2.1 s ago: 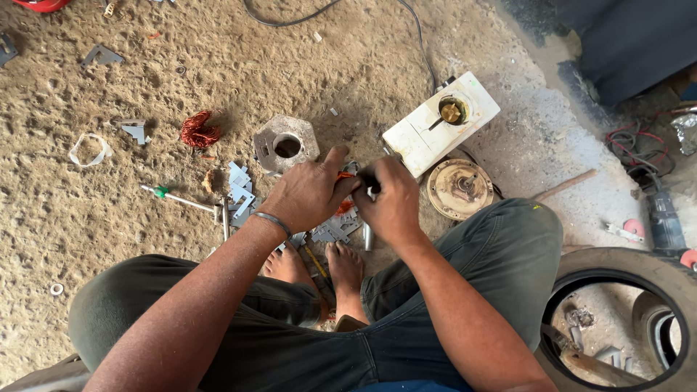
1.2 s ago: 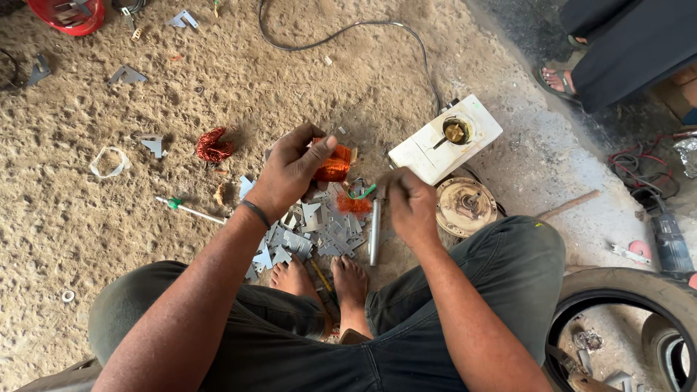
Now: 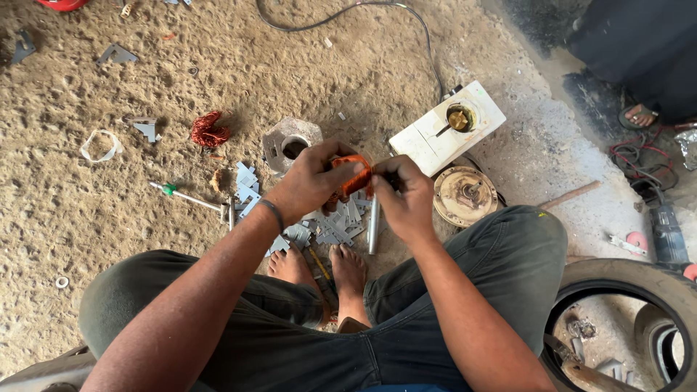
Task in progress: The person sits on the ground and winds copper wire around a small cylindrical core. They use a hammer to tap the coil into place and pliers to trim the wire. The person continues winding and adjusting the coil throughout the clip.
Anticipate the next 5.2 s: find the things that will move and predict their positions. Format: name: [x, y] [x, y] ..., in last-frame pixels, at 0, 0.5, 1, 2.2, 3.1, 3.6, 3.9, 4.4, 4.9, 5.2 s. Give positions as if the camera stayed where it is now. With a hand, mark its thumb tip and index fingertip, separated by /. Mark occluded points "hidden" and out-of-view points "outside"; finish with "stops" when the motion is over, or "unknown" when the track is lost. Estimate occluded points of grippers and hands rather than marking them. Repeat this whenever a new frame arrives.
copper wire coil on small core: [352, 174] [380, 161] [373, 165] [363, 177] [370, 182] [371, 189] [365, 200] [381, 185] [385, 184] [377, 187]
left hand: [358, 166]/[357, 164] [361, 174]/[349, 159] [346, 165]/[345, 156] [345, 169]/[338, 165] [351, 152]/[341, 150] [351, 177]/[348, 171] [356, 184]/[350, 182] [338, 156]/[335, 152] [366, 175]/[362, 166] [355, 170]/[349, 157]
right hand: [375, 176]/[376, 174] [374, 182]/[381, 149] [366, 181]/[382, 147] [358, 186]/[359, 158] [353, 188]/[361, 168] [353, 198]/[365, 175] [355, 208]/[360, 188] [366, 187]/[377, 163] [363, 187]/[376, 160] [355, 196]/[368, 166]

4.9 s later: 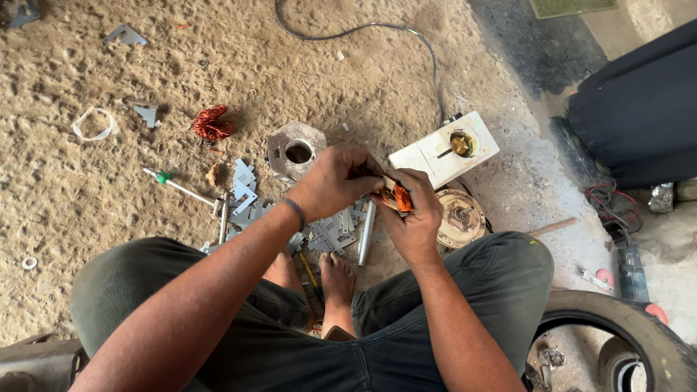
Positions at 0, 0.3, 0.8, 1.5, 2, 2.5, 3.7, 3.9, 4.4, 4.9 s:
copper wire coil on small core: [396, 196] [389, 198] [386, 206] [386, 207] [397, 201] [397, 199] [388, 192] [392, 194] [385, 194] [377, 187]
loose tuft of thin copper wire: hidden hidden hidden hidden hidden [371, 175] [381, 147] stops
left hand: [379, 185]/[376, 176] [370, 178]/[366, 166] [368, 163]/[368, 160] [381, 190]/[363, 189] [387, 204]/[374, 208] [365, 173]/[354, 184] [349, 160]/[356, 138] [373, 194]/[378, 180] [366, 189]/[364, 181] [360, 186]/[355, 173]
right hand: [374, 196]/[392, 172] [366, 204]/[384, 176] [363, 211]/[391, 192] [367, 211]/[379, 190] [377, 192]/[390, 180] [375, 191]/[397, 181] [363, 201]/[393, 183] [373, 201]/[398, 185] [365, 203]/[390, 188] [365, 203]/[379, 189]

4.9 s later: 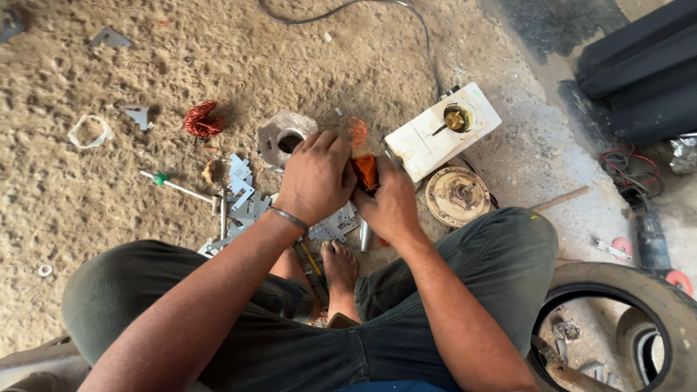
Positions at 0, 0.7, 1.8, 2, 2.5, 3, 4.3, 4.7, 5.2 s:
copper wire coil on small core: [365, 172] [352, 137] [315, 146] [316, 146] [314, 146] [319, 145] [311, 143] [314, 148] [317, 145]
metal-handled hammer: [365, 233] [365, 233] [377, 133] [369, 117] [337, 150] [406, 138] [357, 163] [357, 160] [358, 144]
green and black plastic piece: [345, 179] [345, 179] [364, 132] [330, 109] [335, 110] stops
loose tuft of thin copper wire: [357, 132] [380, 99] [299, 109] stops
left hand: [347, 173]/[340, 160] [351, 148]/[348, 135] [318, 159]/[307, 142] [320, 160]/[307, 147] [319, 160]/[308, 145] [320, 162]/[311, 143] [315, 159]/[301, 142] [316, 150]/[306, 147] [318, 158]/[306, 144]
right hand: [356, 190]/[368, 174] [366, 170]/[364, 141] [368, 149]/[369, 154] [352, 134]/[357, 145] [327, 151]/[334, 162] [335, 145]/[339, 157] [343, 176]/[350, 187] [342, 172]/[350, 182] [341, 158]/[350, 167]

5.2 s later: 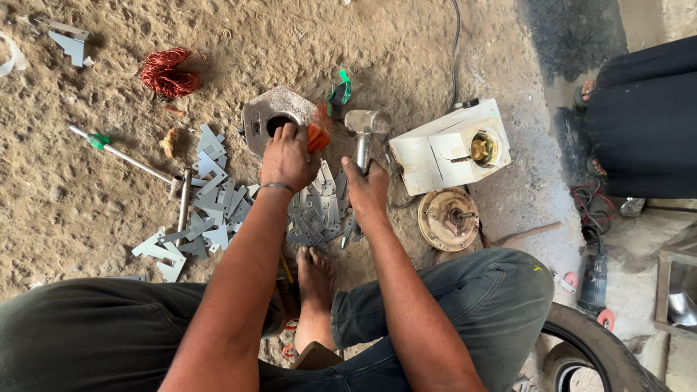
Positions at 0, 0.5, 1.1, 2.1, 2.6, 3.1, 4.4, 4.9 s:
copper wire coil on small core: [316, 137] [345, 196] [354, 209] [382, 238] [402, 222] [388, 207] [389, 209] [388, 217]
metal-handled hammer: [364, 145] [380, 147] [380, 192] [389, 268] stops
left hand: [314, 152]/[302, 131] [324, 162]/[317, 156] [337, 212]/[348, 190] [355, 231]/[369, 205] [391, 223]/[391, 195] [381, 195]/[376, 175] [393, 219]/[375, 196] [384, 223]/[372, 202]
right hand: [344, 161]/[351, 174] [361, 162]/[364, 171] [369, 194]/[371, 205] [384, 232]/[389, 201] [392, 220]/[404, 202] [410, 199]/[426, 186] [392, 204]/[396, 207] [393, 218]/[397, 219]

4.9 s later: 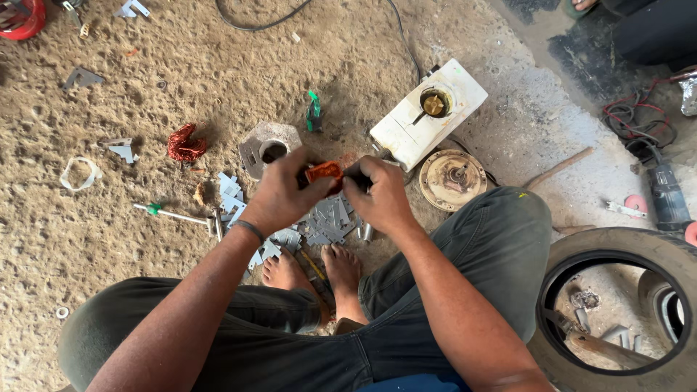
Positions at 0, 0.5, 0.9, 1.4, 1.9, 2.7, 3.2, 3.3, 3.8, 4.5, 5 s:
copper wire coil on small core: [325, 175] [328, 180] [318, 175] [327, 189] [313, 172] [334, 176] [319, 174] [324, 181] [331, 182] [314, 169] [320, 176]
left hand: [331, 184]/[320, 173] [331, 194]/[335, 166] [318, 175]/[325, 157] [334, 175]/[329, 176] [305, 157]/[309, 164] [338, 177]/[326, 169] [314, 167]/[307, 164] [320, 168]/[315, 173] [334, 185]/[329, 172] [318, 162]/[316, 153] [329, 175]/[313, 170]
right hand: [347, 181]/[351, 181] [346, 175]/[345, 180] [354, 177]/[356, 158] [348, 180]/[351, 178] [352, 168]/[354, 167] [353, 176]/[355, 180] [340, 179]/[341, 181] [342, 178]/[344, 179] [342, 171]/[343, 182] [329, 187]/[330, 184] [335, 180]/[341, 186]

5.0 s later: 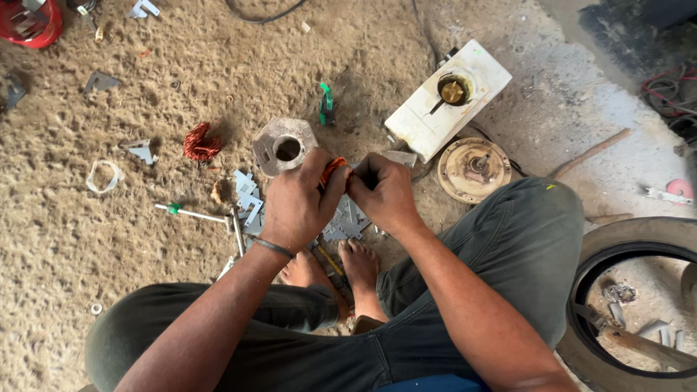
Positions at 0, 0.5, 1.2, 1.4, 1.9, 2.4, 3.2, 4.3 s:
copper wire coil on small core: [335, 173] [336, 175] [334, 187] [333, 196] [310, 173] [322, 175] [327, 177] [327, 159]
left hand: [344, 173]/[328, 167] [338, 171]/[331, 163] [339, 171]/[318, 180] [342, 187]/[326, 195] [317, 159]/[313, 162] [332, 165]/[319, 165] [332, 160]/[316, 172] [341, 181]/[321, 138]
right hand: [351, 177]/[358, 183] [358, 182]/[354, 174] [345, 186]/[348, 191] [339, 181]/[341, 189] [357, 180]/[352, 170] [347, 186]/[347, 173] [339, 192]/[345, 194] [338, 182]/[345, 167]

